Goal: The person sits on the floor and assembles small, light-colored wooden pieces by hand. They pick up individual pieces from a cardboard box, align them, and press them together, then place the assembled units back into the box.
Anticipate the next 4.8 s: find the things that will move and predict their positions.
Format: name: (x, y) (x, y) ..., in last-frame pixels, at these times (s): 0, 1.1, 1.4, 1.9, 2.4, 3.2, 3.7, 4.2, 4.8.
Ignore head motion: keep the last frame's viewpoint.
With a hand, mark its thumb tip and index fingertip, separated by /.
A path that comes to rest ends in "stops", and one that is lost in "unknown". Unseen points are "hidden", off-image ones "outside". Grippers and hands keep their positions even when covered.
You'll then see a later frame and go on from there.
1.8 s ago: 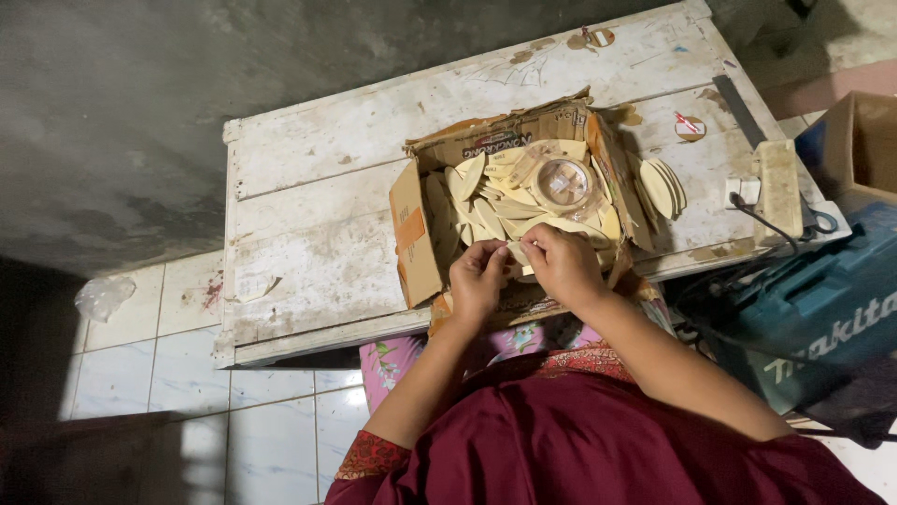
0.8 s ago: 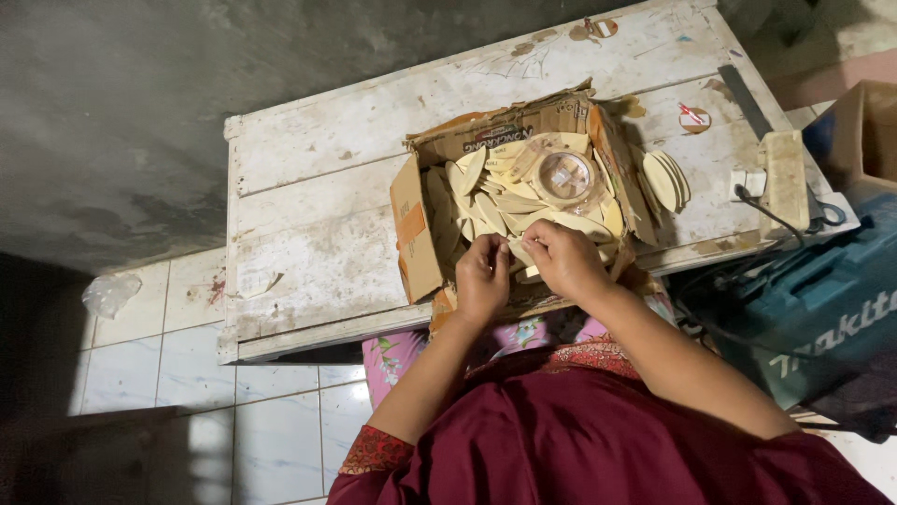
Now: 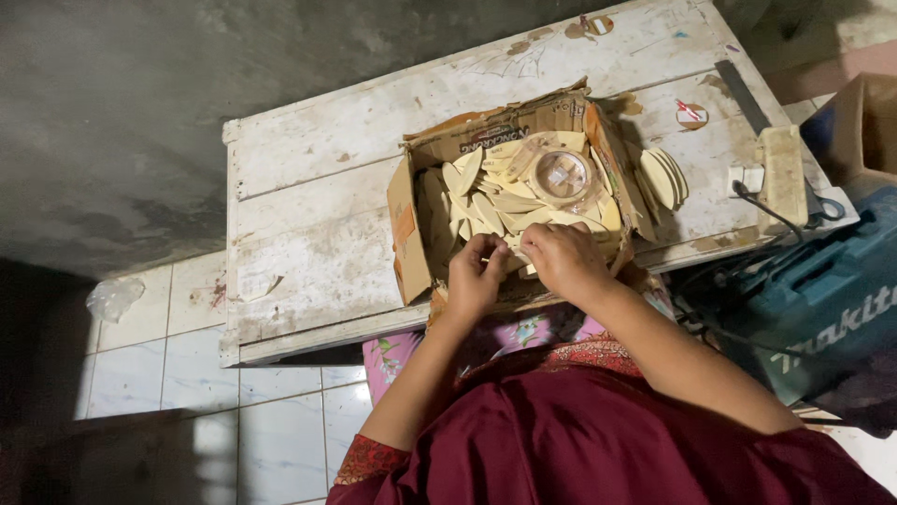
left hand: (503, 247)/(505, 247) (506, 264)/(500, 259) (502, 256)/(506, 261) (501, 253)/(503, 255) (506, 264)/(507, 244) (480, 261)/(486, 243) (503, 290)/(499, 286) (517, 250)/(511, 260) (502, 253)/(506, 250)

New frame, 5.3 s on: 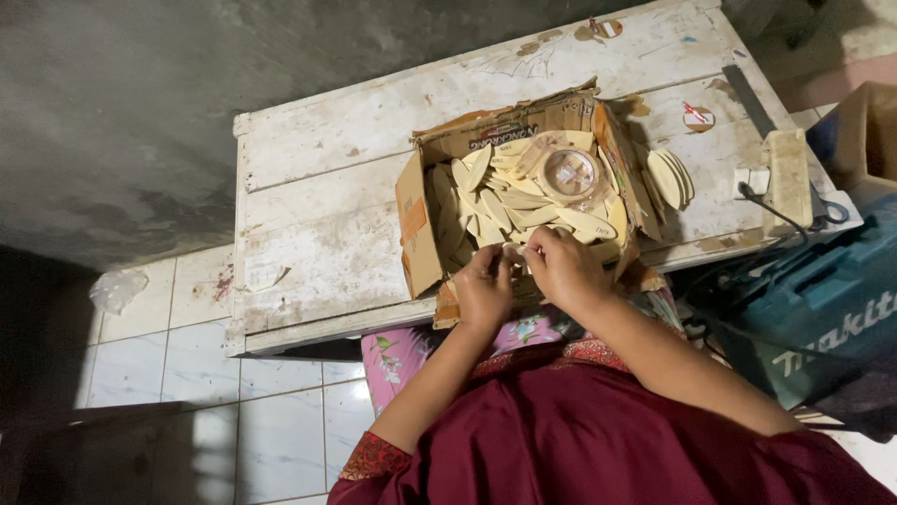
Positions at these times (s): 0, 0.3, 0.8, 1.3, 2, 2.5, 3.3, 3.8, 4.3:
roll of cream-colored tape: (530, 262) (528, 259) (543, 262) (549, 260) (545, 257) (547, 256) (552, 255) stops
left hand: (508, 253)/(508, 251) (506, 252)/(504, 231) (514, 247)/(509, 221) (505, 237)/(501, 216) (498, 245)/(502, 217) (496, 249)/(500, 221) (493, 244)/(492, 219) (502, 224)/(492, 206) (503, 211)/(483, 199)
right hand: (528, 256)/(534, 255) (528, 252)/(536, 254) (537, 259)/(541, 262) (530, 251)/(533, 247) (537, 265)/(533, 255) (540, 267)/(531, 251) (541, 253)/(536, 249) (543, 259)/(542, 251) (541, 239)/(537, 234)

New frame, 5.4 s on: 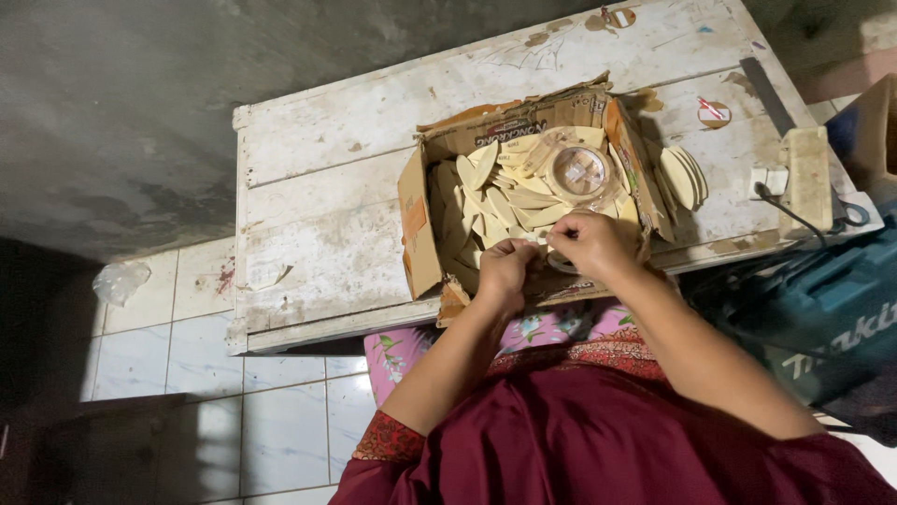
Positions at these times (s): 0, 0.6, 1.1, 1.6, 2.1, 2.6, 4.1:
left hand: (534, 244)/(535, 247) (533, 243)/(522, 238) (536, 246)/(524, 240) (535, 260)/(533, 255) (533, 221)/(527, 218) (522, 245)/(525, 238) (508, 241)/(509, 233)

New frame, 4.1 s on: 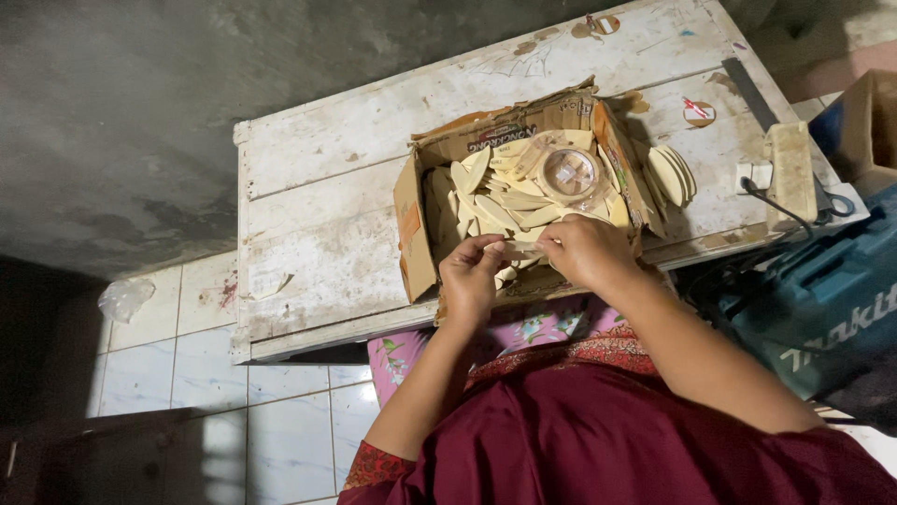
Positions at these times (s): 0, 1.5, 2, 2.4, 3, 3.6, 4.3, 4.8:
left hand: (502, 242)/(502, 234) (502, 247)/(502, 244) (524, 250)/(525, 253) (519, 250)/(521, 246) (525, 251)/(520, 247) (524, 244)/(520, 251) stops

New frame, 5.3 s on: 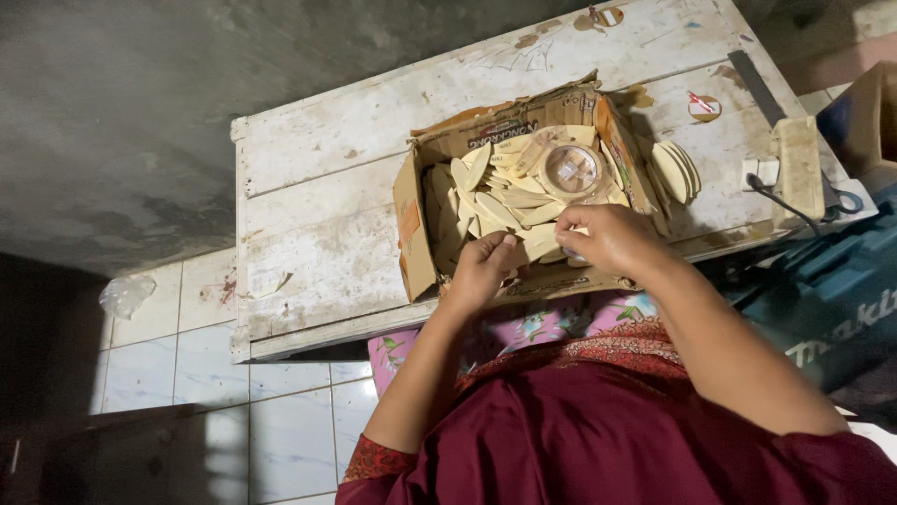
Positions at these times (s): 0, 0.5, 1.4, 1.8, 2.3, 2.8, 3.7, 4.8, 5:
roll of cream-colored tape: (576, 248) (576, 250) (569, 248) (565, 243) (567, 247) (565, 246) (561, 243) (548, 237) (548, 239)
left hand: (510, 239)/(519, 257) (525, 243)/(534, 252) (533, 253)/(539, 242) (530, 249)/(537, 251) (530, 261)/(531, 260) (534, 261)/(538, 252) (534, 260)/(529, 254) (524, 245)/(531, 252) (527, 248)/(530, 251)
right hand: (566, 244)/(560, 241) (554, 240)/(553, 238) (553, 237)/(552, 232) (548, 240)/(551, 234) (549, 248)/(552, 245) (543, 256)/(547, 252) (540, 244)/(546, 241) (536, 252)/(544, 213) (538, 248)/(542, 214)

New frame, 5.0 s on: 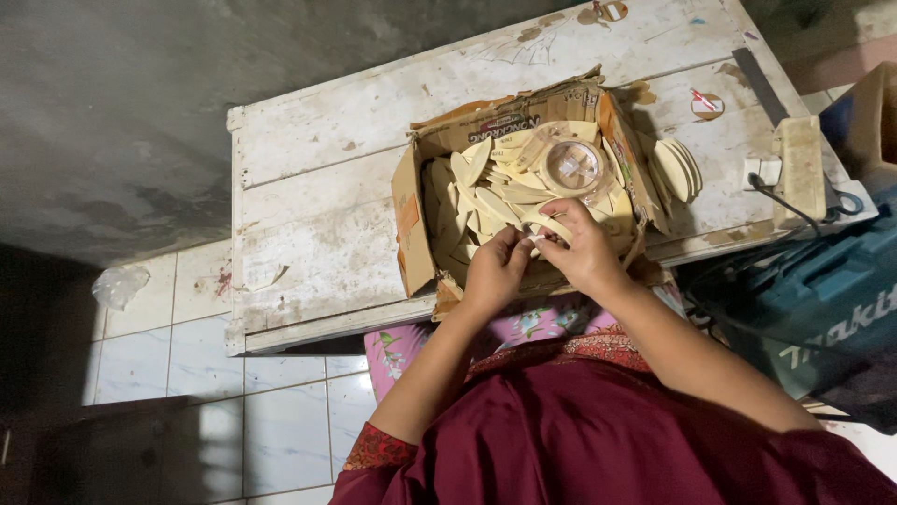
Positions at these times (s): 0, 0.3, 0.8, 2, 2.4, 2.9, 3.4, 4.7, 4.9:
roll of cream-colored tape: (548, 234) (546, 239) (572, 217) (557, 252) stops
left hand: (526, 244)/(530, 247) (533, 246)/(533, 248) (527, 254)/(532, 260) (536, 251)/(524, 251) (532, 253)/(522, 251) (534, 251)/(527, 248) (534, 285)/(522, 282) (538, 237)/(533, 230) (536, 236)/(532, 239)
right hand: (537, 243)/(542, 210) (540, 246)/(541, 218) (570, 209)/(572, 192) (551, 244)/(556, 223) (551, 241)/(557, 222) (548, 249)/(552, 226) (556, 242)/(556, 223) (554, 243)/(542, 210) (555, 252)/(540, 207)

